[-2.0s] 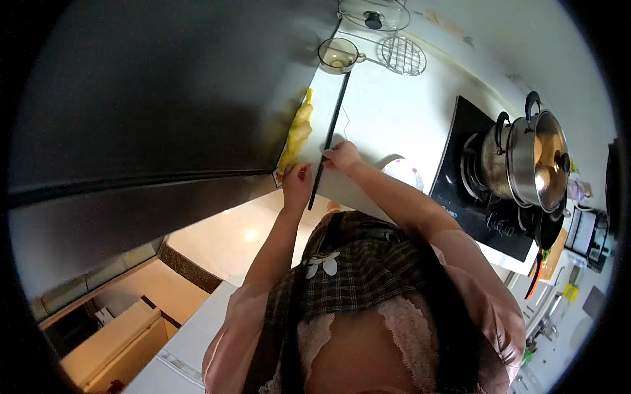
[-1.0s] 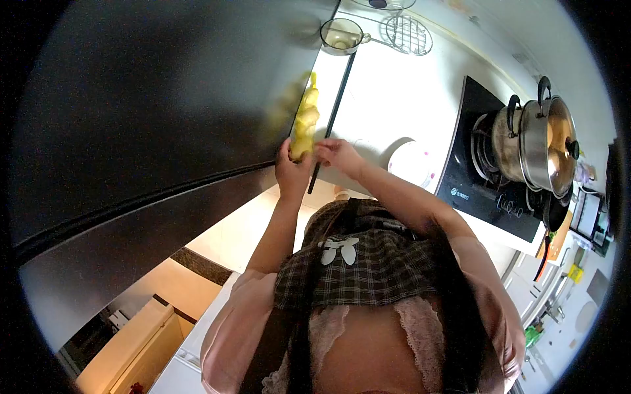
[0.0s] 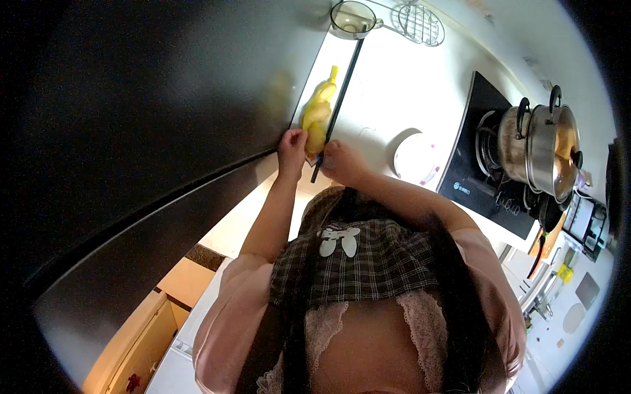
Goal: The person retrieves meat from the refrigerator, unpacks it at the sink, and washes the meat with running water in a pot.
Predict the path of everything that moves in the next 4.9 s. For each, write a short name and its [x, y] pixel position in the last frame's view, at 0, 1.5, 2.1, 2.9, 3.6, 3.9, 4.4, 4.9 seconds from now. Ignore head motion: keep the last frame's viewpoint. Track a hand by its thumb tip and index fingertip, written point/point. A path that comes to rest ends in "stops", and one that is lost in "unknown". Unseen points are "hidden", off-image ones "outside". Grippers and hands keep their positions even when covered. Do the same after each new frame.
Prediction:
yellow mesh bag of ginger: [317, 114] [332, 113] [343, 116] [322, 106] [316, 122] [318, 122] [316, 142] [310, 119]
piece of ginger: hidden hidden hidden [334, 125] [317, 147] [321, 157] [271, 221] [276, 272]
left hand: [304, 132]/[303, 132] [317, 123]/[323, 123] [337, 129]/[330, 128] [342, 134]/[330, 121] [321, 155]/[316, 145] [326, 169]/[321, 154] [278, 229]/[274, 218] [283, 278]/[278, 269]
right hand: [325, 163]/[329, 152] [338, 124]/[338, 117] [371, 111]/[358, 110] [340, 107]/[339, 104] [340, 113]/[338, 117] [316, 117]/[316, 119] [317, 139]/[313, 139] [307, 111]/[315, 111]

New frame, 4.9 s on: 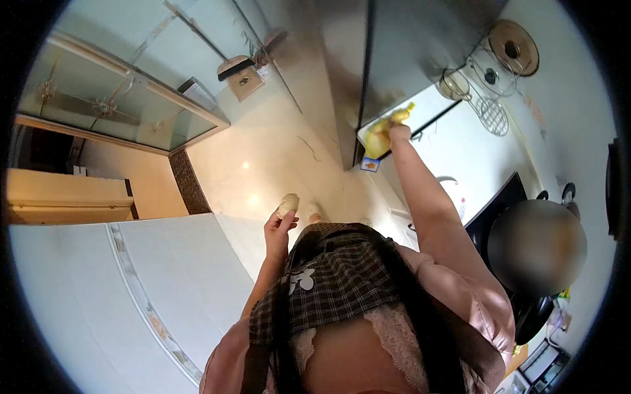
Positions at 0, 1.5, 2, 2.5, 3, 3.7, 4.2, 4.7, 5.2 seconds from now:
yellow mesh bag of ginger: [382, 136] hidden hidden hidden hidden hidden hidden [258, 117] [258, 117]
piece of ginger: [288, 205] [173, 85] [183, 59] [195, 58] [211, 14] hidden hidden hidden hidden
steel refrigerator door: [340, 84] [309, 7] outside [236, 120] [229, 164] [232, 172] [266, 163] [285, 37] [276, 76]
steel freezer door: [296, 54] [296, 54] [296, 54] [296, 54] [296, 54] outside outside outside outside
left hand: [290, 214]/[290, 206] [171, 87]/[175, 88] [179, 62]/[184, 61] [191, 61]/[197, 60] [215, 3]/[216, 9] [245, 13]/[251, 9] [244, 10]/[247, 13] [233, 18]/[236, 13] [157, 49]/[158, 46]
right hand: [389, 121]/[393, 127] [244, 50]/[248, 50] [242, 48]/[249, 49] [214, 127]/[226, 133] [218, 149]/[224, 153] [212, 144]/[223, 150] [219, 144]/[224, 152] [218, 135]/[222, 138] [214, 128]/[218, 135]

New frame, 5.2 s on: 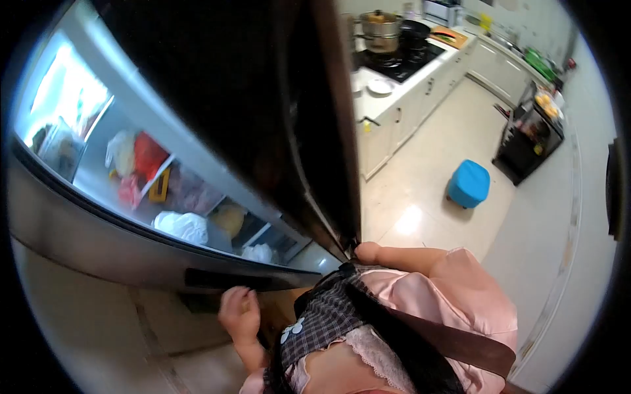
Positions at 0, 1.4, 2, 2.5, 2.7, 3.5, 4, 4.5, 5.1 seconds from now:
piece of ginger: hidden [199, 371] [196, 367] hidden hidden hidden [229, 353] [212, 299] [200, 227]
steel refrigerator door: [330, 128] [246, 98] stops
steel freezer door: [138, 251] [144, 343] [137, 329] [146, 336] [147, 329] [166, 313] [157, 311] [120, 284] [120, 284]
translucent plastic bag with handles: [189, 189] [189, 189] [189, 189] [189, 189] [189, 189] [189, 189] [189, 189] [189, 189] [188, 161]
left hand: [247, 291]/[241, 291] [194, 358]/[183, 371] [190, 357]/[181, 366] [188, 356]/[180, 364] [187, 355]/[181, 362] [214, 357]/[209, 358] [212, 355]/[209, 357] [254, 288]/[254, 288] [194, 160]/[188, 163]
right hand: [355, 261]/[361, 259] [318, 239]/[315, 229] [354, 253]/[354, 251] [350, 256]/[348, 252] [352, 256]/[352, 252] [319, 243]/[322, 242] [332, 248]/[333, 246] [214, 187]/[214, 176] [197, 160]/[200, 150]

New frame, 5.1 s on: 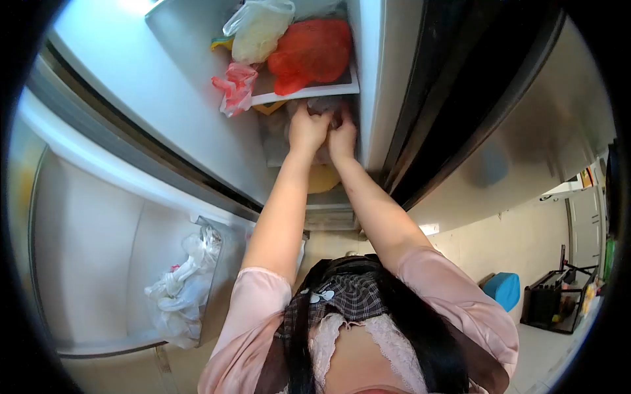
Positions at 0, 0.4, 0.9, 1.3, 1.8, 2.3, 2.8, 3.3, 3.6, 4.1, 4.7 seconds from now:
piece of ginger: [277, 203] [309, 139] [305, 147] [308, 147] hidden hidden hidden hidden hidden hidden [302, 139]
translucent plastic bag with handles: [324, 116] [318, 121] [317, 120] [314, 123] [321, 125] [323, 127] [321, 128] stops
left hand: [326, 111]/[313, 105] [304, 111]/[309, 113] [300, 123]/[309, 128] [300, 122]/[310, 120] [321, 122]/[317, 115] [313, 112]/[311, 102] [320, 115]/[318, 106] [312, 120]/[314, 109] [317, 122]/[319, 112] [303, 115]/[307, 116] [299, 108]/[304, 108]
right hand: [331, 114]/[342, 102] [325, 116]/[333, 109] [325, 116]/[328, 112] [320, 125]/[319, 126] [332, 122]/[328, 125] [338, 119]/[328, 110] [328, 117]/[329, 109] [330, 116]/[330, 112] [328, 119]/[329, 114] [326, 117]/[330, 109] [334, 111]/[331, 117]

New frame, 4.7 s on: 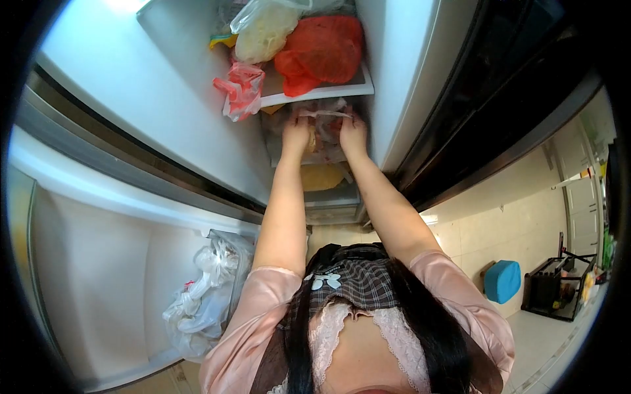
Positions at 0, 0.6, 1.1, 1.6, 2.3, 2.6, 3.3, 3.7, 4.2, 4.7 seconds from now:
piece of ginger: [312, 141] [312, 142] hidden hidden hidden [309, 175] [316, 174] [319, 180] [323, 187] [333, 171]
translucent plastic bag with handles: [325, 130] [326, 128] [326, 130] [327, 128] [318, 128] [321, 125] [322, 123] [319, 122] stops
left hand: [308, 108]/[311, 107] [301, 116]/[303, 114] [313, 124]/[311, 116] [317, 122]/[315, 117] [312, 155]/[304, 157] [302, 150]/[307, 150] [303, 149]/[311, 148] [309, 153]/[314, 160] [299, 164]/[312, 162] [307, 152]/[326, 146]
right hand: [343, 110]/[340, 116] [344, 111]/[340, 113] [342, 107]/[336, 111] [343, 113]/[341, 108] [338, 127]/[341, 123] [323, 150]/[319, 140] [314, 139]/[315, 134] [316, 148]/[320, 134] stops

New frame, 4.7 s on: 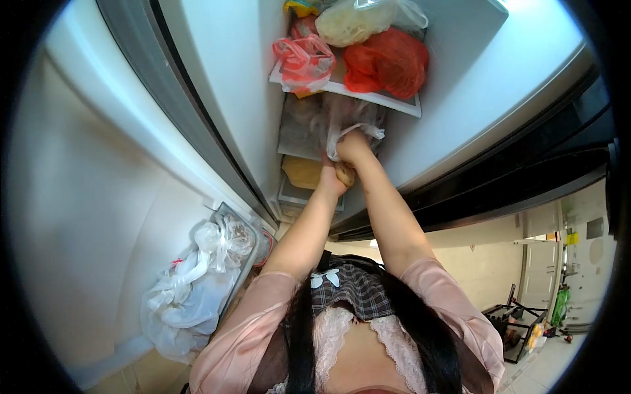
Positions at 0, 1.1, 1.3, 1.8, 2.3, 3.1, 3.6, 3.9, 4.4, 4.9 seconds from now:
piece of ginger: [344, 174] [340, 192] hidden hidden hidden [327, 204] [328, 210] [330, 211] [334, 211] [318, 212]
clear bag of meat: hidden [358, 160] [358, 160] [357, 166] [360, 174] [362, 177] [361, 175] [364, 176] [365, 175] [332, 167]
translucent plastic bag with handles: [349, 120] [355, 127] [356, 127] [356, 131] [351, 131] [364, 124] stops
left hand: [324, 149]/[345, 149] [337, 157]/[351, 160] [339, 157]/[354, 158] [335, 157]/[351, 158] [330, 157]/[342, 154] [323, 162]/[339, 174] [345, 186]/[344, 172] [344, 192]/[345, 171] [347, 192]/[344, 171] [324, 192]/[328, 182]
right hand: [337, 145]/[340, 137] [348, 170]/[362, 159] [349, 189]/[371, 172] [346, 200]/[368, 180] [354, 211]/[370, 190] [358, 213]/[375, 186] [353, 224]/[356, 198] [356, 224]/[357, 203] [361, 219]/[361, 206] [366, 220]/[366, 206]

